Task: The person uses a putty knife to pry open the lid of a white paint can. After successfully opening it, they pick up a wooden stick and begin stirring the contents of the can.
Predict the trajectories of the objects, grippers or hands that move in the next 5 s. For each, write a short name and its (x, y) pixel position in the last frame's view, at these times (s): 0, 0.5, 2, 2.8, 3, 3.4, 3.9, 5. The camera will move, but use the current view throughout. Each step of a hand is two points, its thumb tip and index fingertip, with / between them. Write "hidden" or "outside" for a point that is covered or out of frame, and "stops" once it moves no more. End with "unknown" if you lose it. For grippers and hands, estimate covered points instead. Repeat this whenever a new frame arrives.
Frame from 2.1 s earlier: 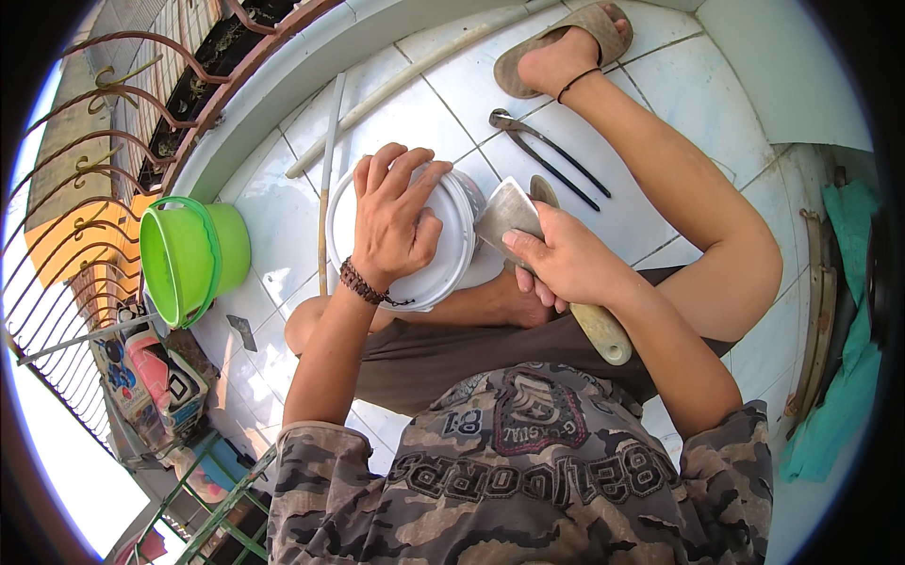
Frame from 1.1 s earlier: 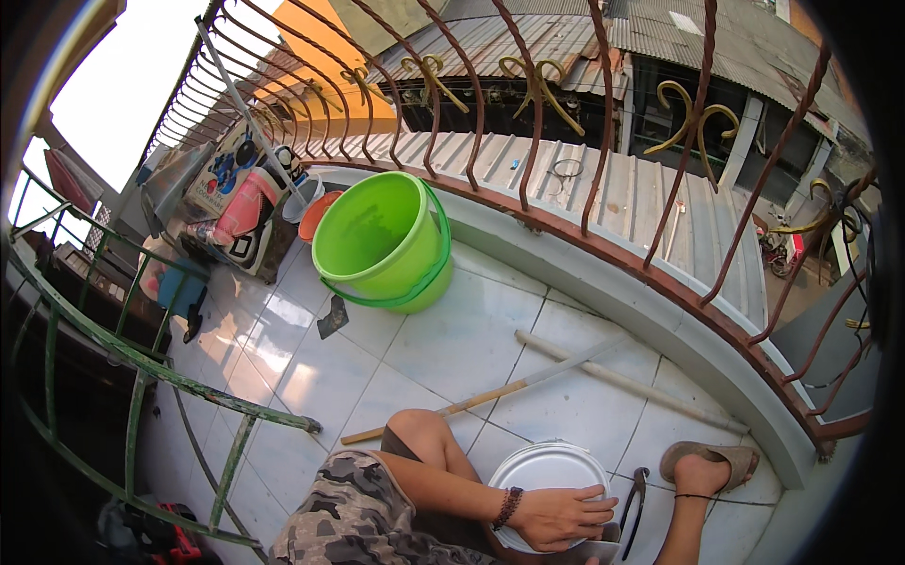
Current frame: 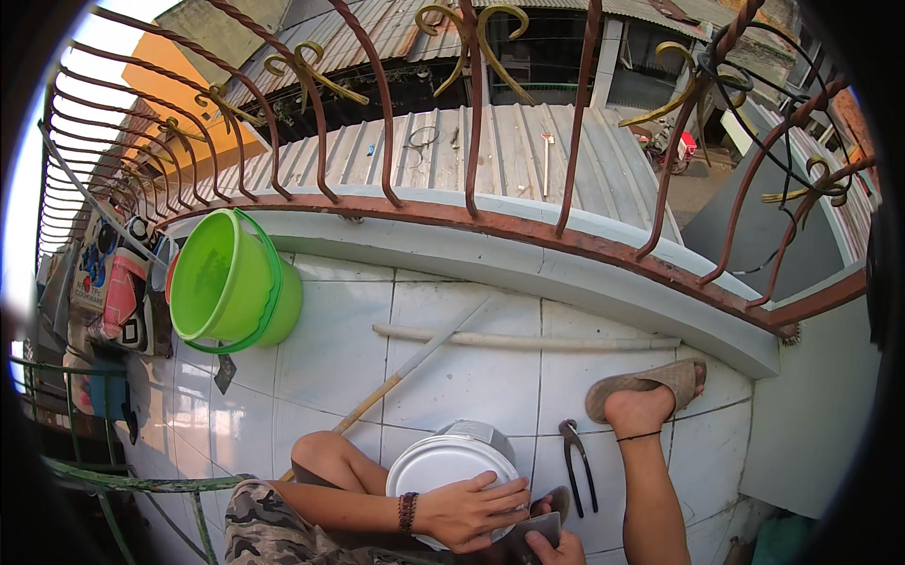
putty knife with pale handle: (539, 541) (538, 549) (540, 548) (539, 550) (542, 548) (545, 536) (594, 497) (561, 562)
left hand: (487, 538)/(527, 510) (493, 525)/(525, 506) (499, 523)/(529, 502) (497, 523)/(529, 501) (498, 524)/(530, 501) (505, 535)/(537, 505) (512, 532)/(531, 514) (500, 508)/(535, 492)
right hand: (530, 531)/(526, 543) (527, 529)/(526, 536) (527, 527)/(524, 541) (528, 526)/(521, 544) (530, 527)/(524, 544) (531, 534)/(528, 541) (584, 382)/(579, 396) (553, 541)/(554, 537)

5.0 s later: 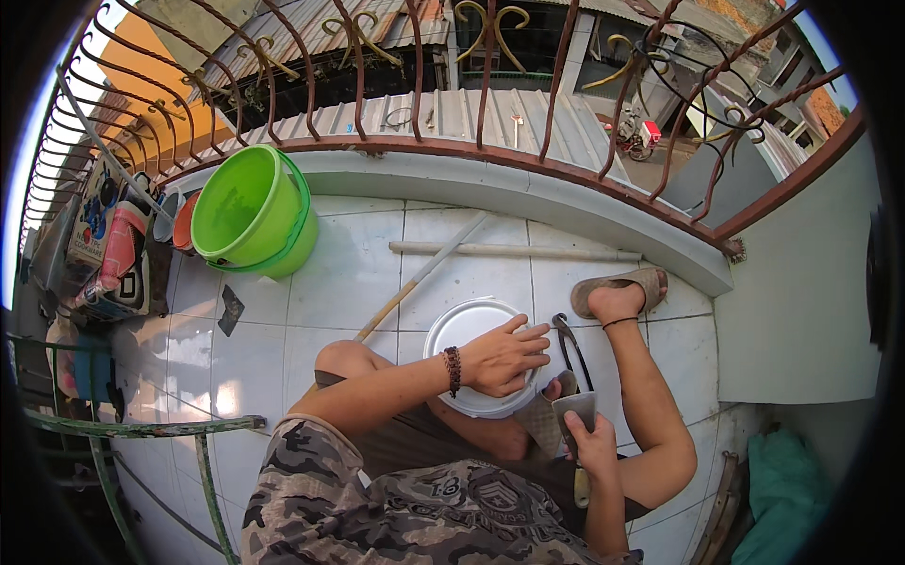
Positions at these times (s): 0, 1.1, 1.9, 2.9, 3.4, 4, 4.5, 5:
putty knife with pale handle: (578, 438) (526, 445) (523, 449) (544, 433) (546, 432) (560, 418) (557, 417) (551, 412)
left hand: (517, 379)/(545, 359) (517, 373)/(536, 351) (524, 370)/(537, 350) (526, 366)/(545, 347) (517, 374)/(540, 366) (517, 364)/(546, 353) stops
right hand: (567, 412)/(566, 416) (515, 413)/(510, 419) (521, 406)/(508, 419) (541, 396)/(537, 399) (538, 401)/(535, 401) (547, 392)/(547, 390) (542, 395)/(557, 386) (535, 385)/(556, 402)

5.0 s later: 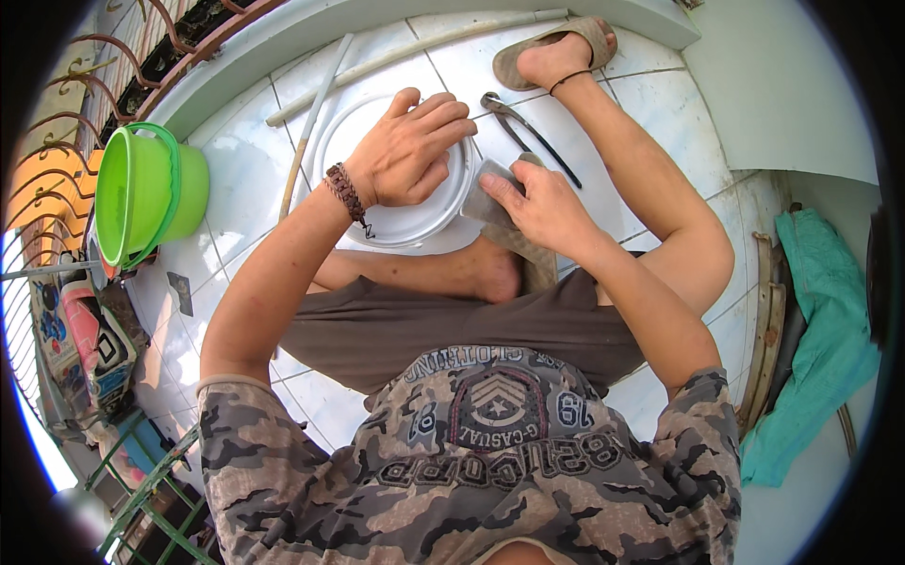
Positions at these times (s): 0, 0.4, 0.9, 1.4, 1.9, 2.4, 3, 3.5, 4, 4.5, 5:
putty knife with pale handle: (522, 212) (521, 209) (531, 195) (524, 192) (522, 191) (526, 199) (518, 205) (540, 216) (560, 215) (560, 246) (550, 252)
left hand: (433, 160)/(469, 130) (432, 163)/(469, 130) (429, 163)/(468, 129) (430, 167)/(467, 127) (426, 162)/(466, 124) (426, 164)/(465, 130) (426, 166)/(467, 128) (419, 215)/(444, 135) (427, 248)/(439, 176) (494, 226)/(486, 230) (378, 178)/(387, 219)
right hand: (481, 181)/(524, 198) (480, 177)/(513, 202) (490, 162)/(530, 187) (476, 163)/(516, 181) (473, 158)/(493, 186) (478, 163)/(512, 183) (475, 164)/(491, 191) (513, 175)/(530, 196) (531, 183)/(535, 188) (526, 230)/(537, 222) (522, 233)/(528, 229)

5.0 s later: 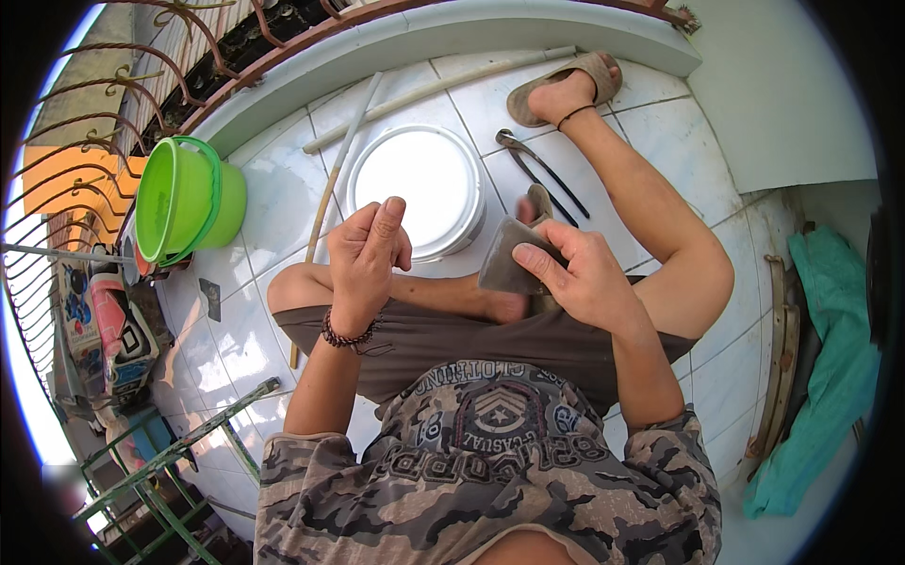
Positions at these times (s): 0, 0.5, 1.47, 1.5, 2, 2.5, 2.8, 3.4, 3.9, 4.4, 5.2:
white paint can with lid: (416, 192) (416, 192) (440, 187) (441, 186) (441, 214) (452, 209) stops
putty knife with pale handle: (546, 271) (558, 256) (535, 280) (536, 279) (545, 270) (550, 269) (547, 265) (545, 261) (552, 233) stops
left hand: (394, 201)/(402, 237) (428, 246)/(409, 203) (437, 135)/(432, 110) (436, 135)/(431, 111) (418, 175)/(407, 144) (478, 201)/(501, 173) (470, 204)/(497, 172) stops
right hand: (519, 253)/(528, 251) (536, 225)/(539, 230) (526, 243)/(533, 234) (526, 243)/(532, 233) (533, 237)/(542, 221) (536, 239)/(549, 224) (533, 237)/(544, 222) (526, 227)/(536, 206) (525, 212)/(527, 221) (509, 199)/(516, 219) (511, 211)/(530, 212)

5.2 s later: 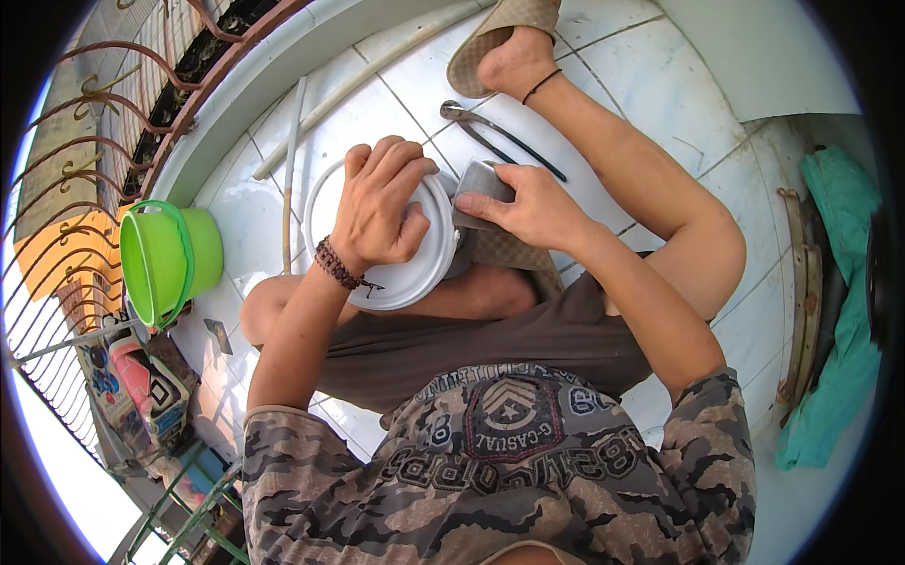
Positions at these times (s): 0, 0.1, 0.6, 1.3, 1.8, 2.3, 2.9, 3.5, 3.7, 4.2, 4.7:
white paint can with lid: (385, 232) (385, 232) (384, 231) (389, 227) (397, 226) (404, 222) (408, 212) (415, 200) (411, 201) (403, 205) (404, 207)
putty knife with pale handle: (512, 212) (513, 213) (510, 218) (511, 210) (498, 213) (494, 231) (498, 218) (499, 218) (505, 210) (504, 211) (490, 226)
left hand: (411, 219)/(429, 169) (412, 219)/(429, 169) (411, 219)/(427, 166) (410, 220)/(425, 168) (408, 226)/(422, 170) (404, 228)/(414, 174) (404, 234)/(406, 180) (412, 231)/(401, 184) (408, 236)/(404, 183) (411, 239)/(415, 179) (420, 237)/(418, 181)
right hand: (458, 208)/(489, 196) (457, 206)/(489, 200) (455, 197)/(476, 217) (461, 193)/(501, 202) (453, 198)/(482, 207) (449, 202)/(468, 226) (453, 195)/(481, 201) (457, 201)/(482, 206) (455, 199)/(491, 200) (452, 202)/(489, 201) (446, 207)/(469, 237)

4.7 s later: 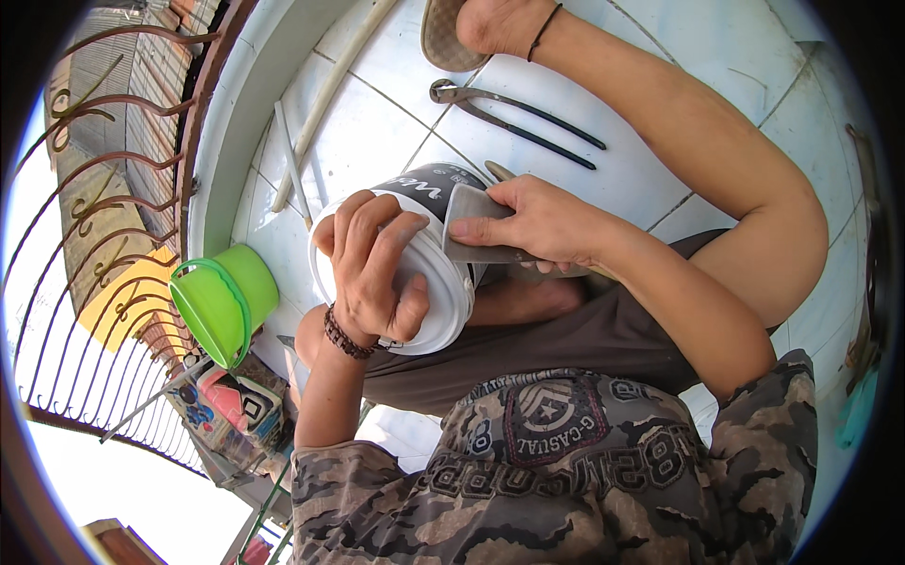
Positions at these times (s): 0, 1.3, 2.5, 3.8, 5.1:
white paint can with lid: (403, 257) (396, 273) (387, 287) (391, 288) (396, 268)
putty knife with pale handle: (513, 239) (523, 249) (549, 260) (544, 311) (542, 310)
left hand: (429, 287)/(411, 220) (419, 282)/(416, 217) (423, 286)/(428, 219) (441, 250)/(421, 218) (349, 296)/(317, 242)
right hand: (454, 236)/(495, 249) (460, 239)/(493, 250) (496, 251)/(538, 232) (495, 281)/(517, 285) (487, 276)/(499, 278)

